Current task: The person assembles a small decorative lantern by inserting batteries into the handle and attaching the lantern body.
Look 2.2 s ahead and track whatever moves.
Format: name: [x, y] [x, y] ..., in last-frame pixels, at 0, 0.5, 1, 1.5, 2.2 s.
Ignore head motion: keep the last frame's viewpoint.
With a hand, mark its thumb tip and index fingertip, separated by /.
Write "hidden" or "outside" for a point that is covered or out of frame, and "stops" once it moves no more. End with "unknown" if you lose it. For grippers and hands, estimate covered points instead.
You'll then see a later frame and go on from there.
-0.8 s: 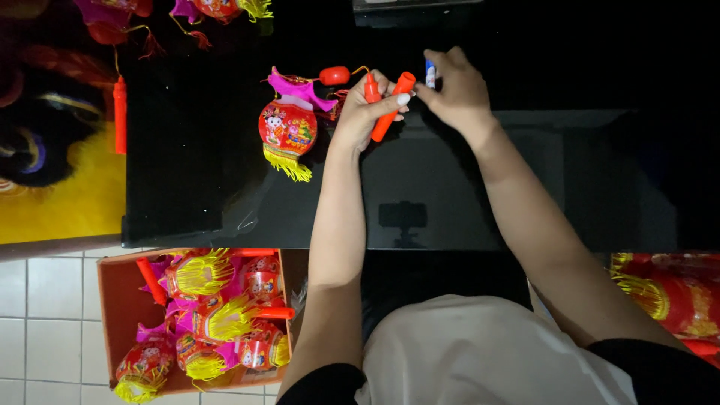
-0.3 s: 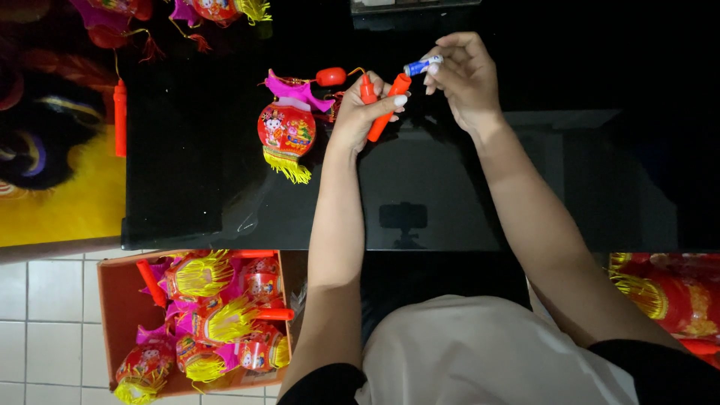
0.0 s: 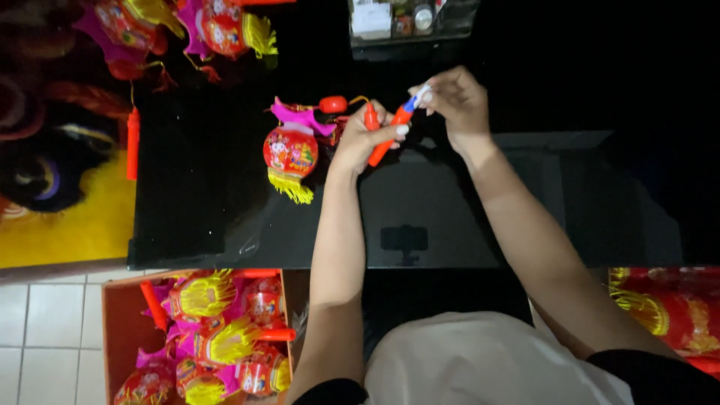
blue and white battery: [417, 98] [379, 80] hidden hidden hidden
red lantern handle tube: [389, 136] [377, 114] [361, 120] [363, 114] [362, 105]
red handle cap with cord: [371, 117] [351, 108] [325, 99] [332, 92] [336, 87]
left hand: [404, 131]/[379, 124] [379, 96]/[363, 109] [320, 89]/[333, 91] [337, 92]/[345, 81] [342, 88]/[348, 79]
right hand: [422, 98]/[434, 86] [375, 132]/[386, 95] [365, 129]/[361, 107] [369, 125]/[363, 109] [377, 115]/[370, 97]

